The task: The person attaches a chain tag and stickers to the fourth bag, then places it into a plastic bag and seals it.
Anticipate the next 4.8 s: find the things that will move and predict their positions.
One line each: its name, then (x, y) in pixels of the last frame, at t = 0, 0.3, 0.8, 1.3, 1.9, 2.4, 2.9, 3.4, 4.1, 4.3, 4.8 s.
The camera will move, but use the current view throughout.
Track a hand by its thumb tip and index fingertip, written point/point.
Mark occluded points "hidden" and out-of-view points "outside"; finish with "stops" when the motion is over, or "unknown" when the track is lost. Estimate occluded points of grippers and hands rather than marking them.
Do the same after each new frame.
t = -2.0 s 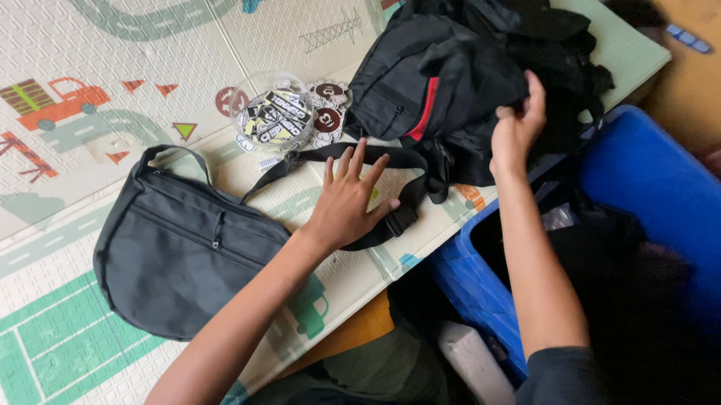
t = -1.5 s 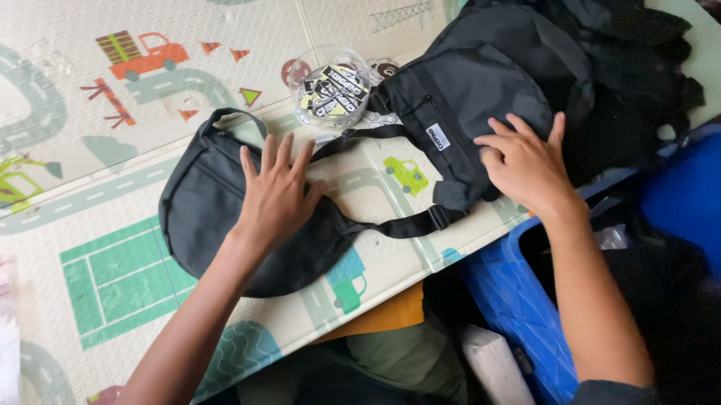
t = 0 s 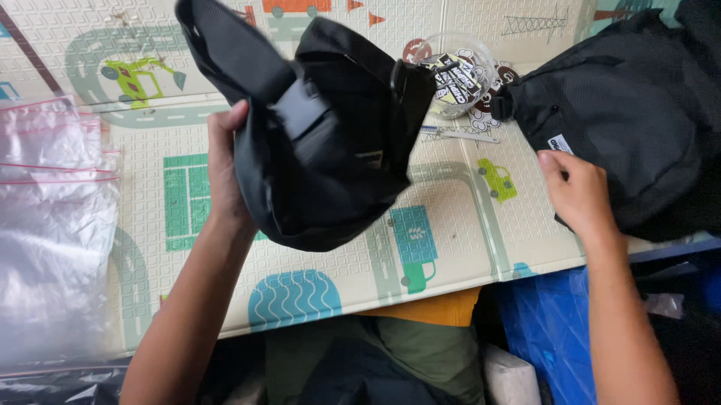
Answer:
black crescent sling bag: (321, 152) (351, 199) (330, 209) (323, 204) (350, 216) (350, 216) (349, 217) (350, 215) (358, 212) stops
white toothbrush: (462, 134) (462, 134) (462, 134) (458, 141) (339, 166) (344, 167) (343, 168) (331, 170) (354, 172) (405, 160) (440, 143)
left hand: (243, 110)/(279, 101) (262, 183)/(232, 118) (316, 172)/(314, 157) (251, 132)/(238, 133) (293, 182)/(282, 182) (278, 191)/(276, 188) (279, 195)/(274, 190) (273, 190)/(273, 179) (272, 193)/(275, 184) (275, 191)/(288, 176) (270, 185)/(291, 184)
right hand: (546, 165)/(543, 160) (422, 166)/(424, 143) (424, 141)/(417, 119) (474, 154)/(472, 153) (351, 170)/(349, 172) (354, 170)/(352, 171) (354, 170)/(349, 171) (345, 176)/(333, 169) (365, 184)/(356, 182) (416, 170)/(410, 166) (452, 155)/(446, 146)

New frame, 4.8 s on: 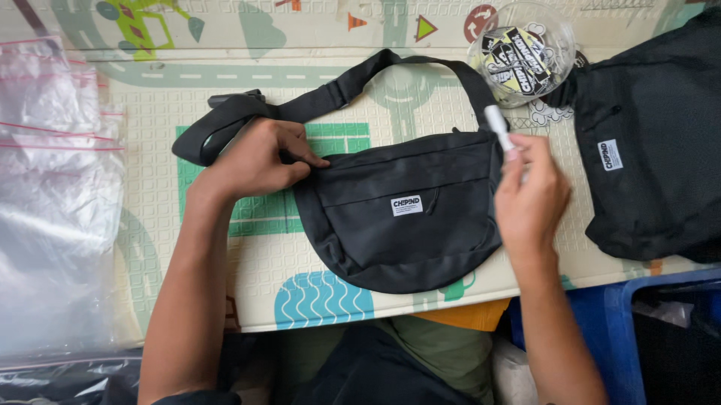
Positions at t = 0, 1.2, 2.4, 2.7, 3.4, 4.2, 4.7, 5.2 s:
black crescent sling bag: (403, 214) (399, 208) (401, 203) (403, 203) (399, 197) (387, 185) (390, 180) (346, 170)
white toothbrush: (507, 143) (521, 129) (327, 207) (439, 170) (406, 176) (466, 147) (349, 164) (429, 178)
left hand: (305, 173)/(328, 173) (299, 169)/(321, 165) (310, 170)/(300, 167) (311, 171)/(303, 156) (312, 173)/(320, 166) (303, 148)/(308, 144) (293, 156)/(287, 148) (237, 102)/(257, 92)
right hand: (520, 158)/(514, 147) (507, 145)/(508, 137) (342, 223)/(326, 214) (450, 187)/(443, 175) (411, 189)/(401, 180) (472, 158)/(465, 150) (360, 177)/(351, 168) (436, 189)/(429, 184)

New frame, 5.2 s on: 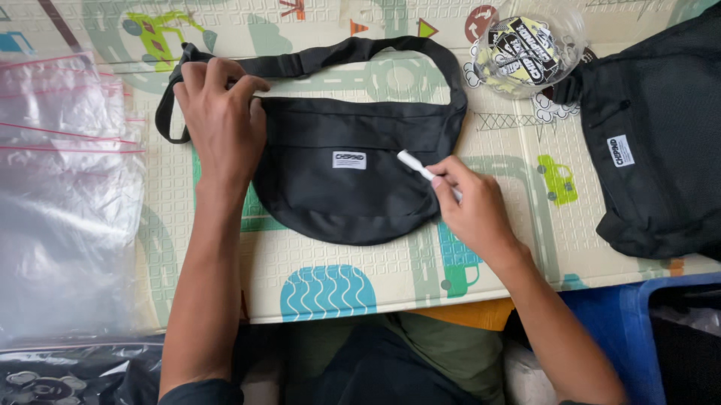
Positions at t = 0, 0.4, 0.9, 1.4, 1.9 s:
white toothbrush: (429, 175) (471, 113) (478, 94) (484, 90) (468, 115)
left hand: (245, 106)/(263, 96) (388, 155)/(384, 154) (447, 157)/(439, 118) (443, 128)/(434, 131) (431, 115)/(436, 125)
right hand: (438, 186)/(431, 182) (485, 121)/(479, 118) (473, 109)/(471, 88) (454, 114)/(459, 97) (466, 118)/(465, 122)

